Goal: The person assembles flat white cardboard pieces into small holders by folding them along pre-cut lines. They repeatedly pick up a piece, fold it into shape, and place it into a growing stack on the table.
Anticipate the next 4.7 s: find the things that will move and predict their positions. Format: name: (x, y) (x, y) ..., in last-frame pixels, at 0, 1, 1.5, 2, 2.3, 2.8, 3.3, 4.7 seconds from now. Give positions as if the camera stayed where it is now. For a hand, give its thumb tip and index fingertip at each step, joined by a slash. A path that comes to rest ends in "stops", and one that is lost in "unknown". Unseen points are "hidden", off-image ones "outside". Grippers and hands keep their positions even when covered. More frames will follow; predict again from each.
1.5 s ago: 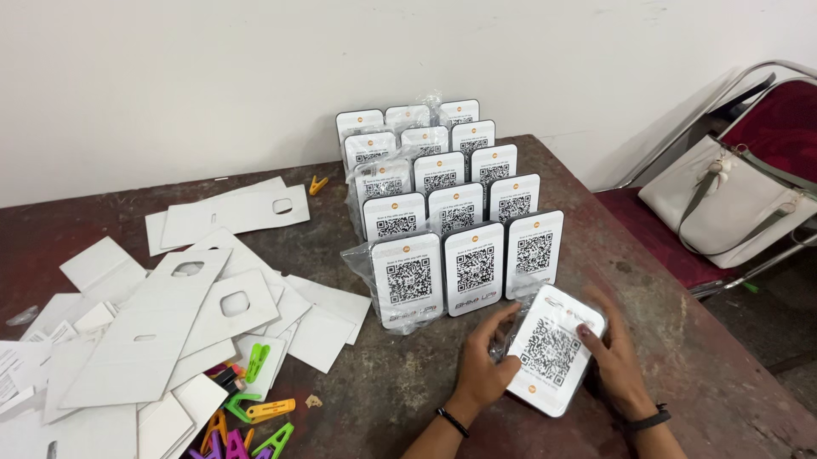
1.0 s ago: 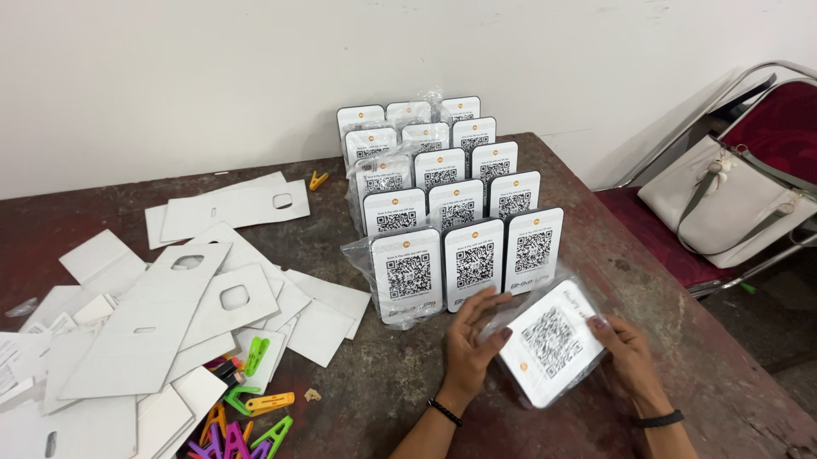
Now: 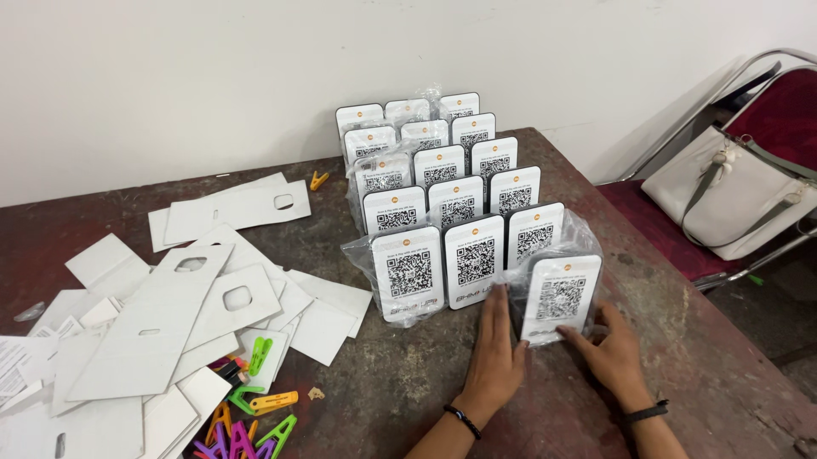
QR code speaker in plastic bag: (560, 298) (575, 287) (569, 291) stops
black and white QR code speaker: hidden outside outside outside outside outside outside (469, 342)
creased white cardboard piece with cutout: hidden outside outside outside outside outside hidden (86, 330)
black marker with yellow ends: hidden hidden hidden hidden outside (48, 423) outside outside
left hand: (525, 342)/(498, 287) (529, 363)/(520, 304) (330, 312)/(321, 286) outside outside outside outside (446, 376)/(424, 346)
right hand: (563, 331)/(586, 309) (566, 336)/(597, 292) (371, 362)/(360, 348) outside outside outside (59, 391)/(56, 336) (495, 352)/(513, 329)

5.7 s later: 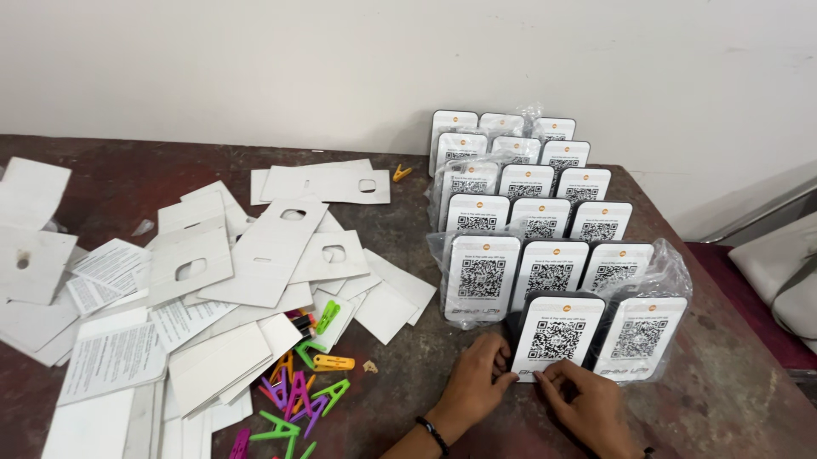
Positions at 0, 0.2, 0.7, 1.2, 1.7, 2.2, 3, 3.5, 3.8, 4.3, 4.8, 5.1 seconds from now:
QR code speaker in plastic bag with recycling mark: outside outside outside outside outside outside (41, 153) (336, 220) (447, 342) (457, 354) (464, 347) (478, 341)
long white cardboard piece: (23, 242) (23, 242) (23, 242) (23, 242) (23, 242) outside (31, 308) stops
left hand: (515, 377)/(503, 357) (515, 378)/(502, 361) (514, 382)/(502, 365) (513, 382)/(502, 369) (398, 332)/(401, 321) outside (19, 187)/(1, 151) (303, 231)/(290, 211) (426, 334)/(420, 313) (439, 379)/(426, 337) (434, 364)/(424, 328) (451, 363)/(434, 331)
right hand: (539, 378)/(547, 376) (535, 374)/(548, 377) (537, 375)/(549, 380) (536, 375)/(546, 381) (401, 336)/(417, 336) (65, 259)/(49, 238) (69, 199)/(98, 153) (356, 241)/(365, 220) (460, 361)/(470, 331) (467, 378)/(485, 358) (481, 384)/(490, 375) (486, 376)/(492, 367)

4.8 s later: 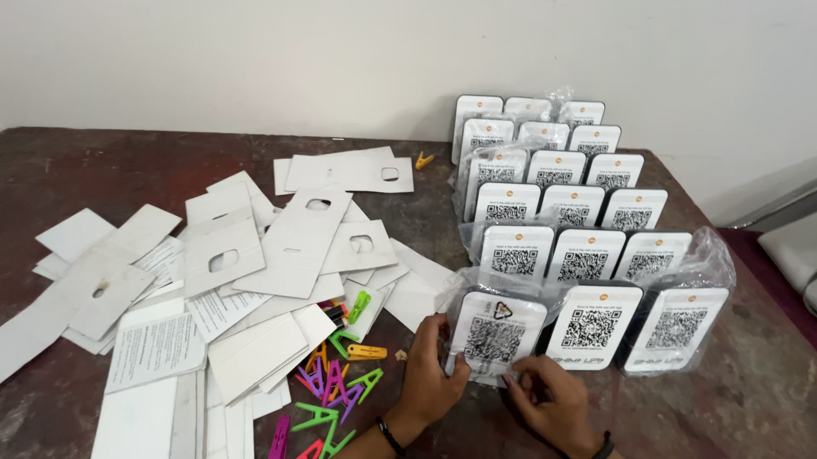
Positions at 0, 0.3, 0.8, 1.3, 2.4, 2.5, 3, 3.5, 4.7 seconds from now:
QR code speaker in plastic bag with recycling mark: (495, 338) (511, 332) (513, 335) (500, 336) stops
left hand: (462, 354)/(452, 317) (480, 353)/(462, 321) (484, 351)/(470, 316) (468, 388)/(463, 349) (469, 383)/(465, 362) (471, 381)/(467, 364) (467, 381)/(463, 352) (399, 350)/(395, 317) (275, 288)/(289, 266)
right hand: (509, 375)/(519, 366) (515, 367)/(522, 358) (507, 370)/(513, 365) (492, 390)/(489, 370) (498, 380)/(500, 372) (497, 376)/(500, 367) (501, 387)/(500, 372) (416, 373)/(409, 349) (360, 206)/(371, 179)

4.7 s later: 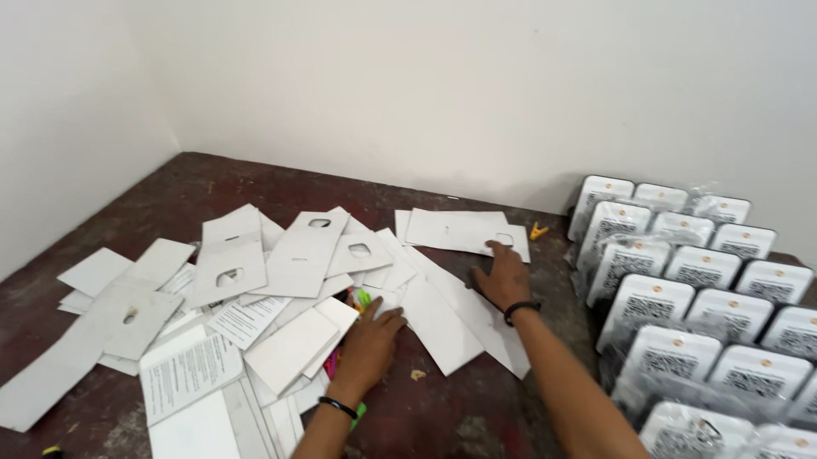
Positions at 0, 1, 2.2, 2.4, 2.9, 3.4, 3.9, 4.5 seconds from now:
stack of white die-cut cardboard pieces: (463, 232) (441, 228) (447, 239) (470, 240) (486, 315) (526, 332) (530, 317) (531, 309)
yellow clothespin: (537, 231) (464, 245) (402, 316) stops
plain white cardboard piece: (479, 321) (479, 321) (501, 351) (474, 371) (496, 414) stops
left hand: (388, 341)/(404, 321) (444, 247)/(415, 231) (504, 337)/(494, 303) (471, 340)/(462, 311) (439, 321)/(455, 314) (473, 370)/(454, 323) (487, 378)/(455, 315) (492, 383)/(458, 317)
right hand: (475, 270)/(489, 244) (479, 220)/(471, 209) (482, 253)/(503, 228) (499, 259)/(520, 243) (510, 342)/(524, 326) (514, 352)/(525, 322) (502, 360)/(523, 326) (507, 358)/(530, 324)

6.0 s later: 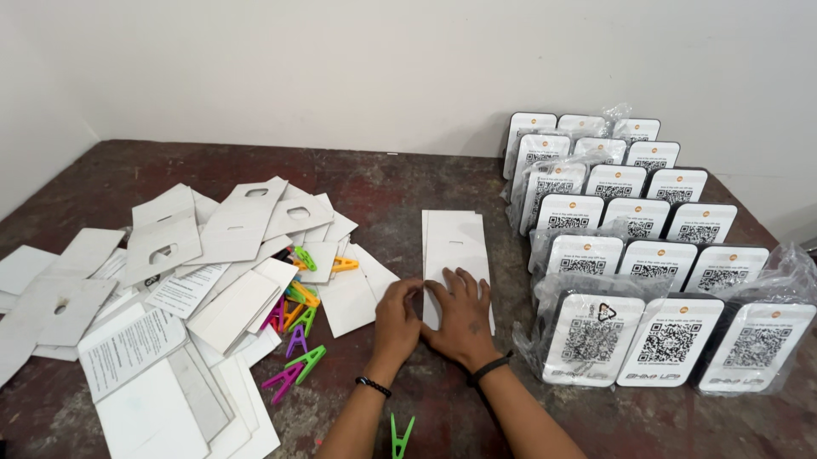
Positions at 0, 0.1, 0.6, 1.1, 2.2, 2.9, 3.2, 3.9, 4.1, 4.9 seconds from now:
stack of white die-cut cardboard pieces: (456, 265) (456, 264) (455, 264) (469, 254) (434, 246) (435, 228) (433, 224) (437, 218) (434, 215) (436, 211)
left hand: (407, 302)/(418, 282) (403, 298)/(414, 280) (412, 310)/(423, 282) (426, 318)/(442, 292) (421, 322)/(442, 284) (417, 288)/(415, 267) (421, 280)/(418, 259) (432, 265)/(421, 245) (431, 263)/(420, 243) (433, 257)/(425, 234)
right hand: (420, 320)/(431, 279) (418, 326)/(427, 283) (420, 317)/(429, 277) (438, 300)/(442, 273) (441, 300)/(453, 268) (476, 267)/(467, 246) (462, 260)/(462, 254) (464, 264)/(466, 244) (462, 255)/(465, 241) (468, 247)/(468, 239)

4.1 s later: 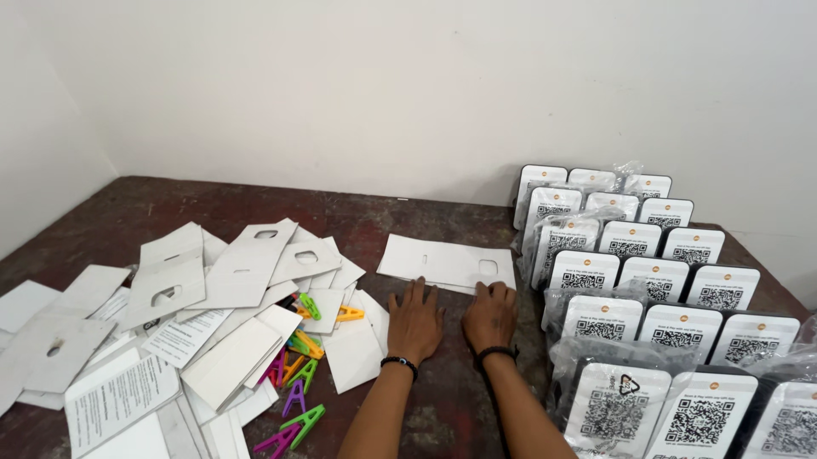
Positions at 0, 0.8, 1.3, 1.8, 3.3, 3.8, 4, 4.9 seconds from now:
white cardboard piece with cutout and slot: (243, 265) (243, 265) (243, 265) (243, 265) (243, 265) (243, 265) (243, 265) (298, 291)
plain white cardboard piece: (373, 316) (373, 316) (373, 316) (377, 314) (379, 322) (374, 337) stops
left hand: (443, 311)/(433, 289) (446, 305)/(438, 280) (451, 295)/(442, 272) (396, 325)/(374, 307) (339, 280)/(329, 266) (316, 271)/(308, 262) (321, 276)/(312, 269) (357, 276)/(354, 277)
right hand: (476, 303)/(479, 289) (481, 295)/(482, 286) (477, 297)/(488, 275) (417, 319)/(430, 304) (401, 340)/(405, 351) (346, 290)/(344, 276) (343, 275)/(342, 267) (372, 279)/(359, 284)

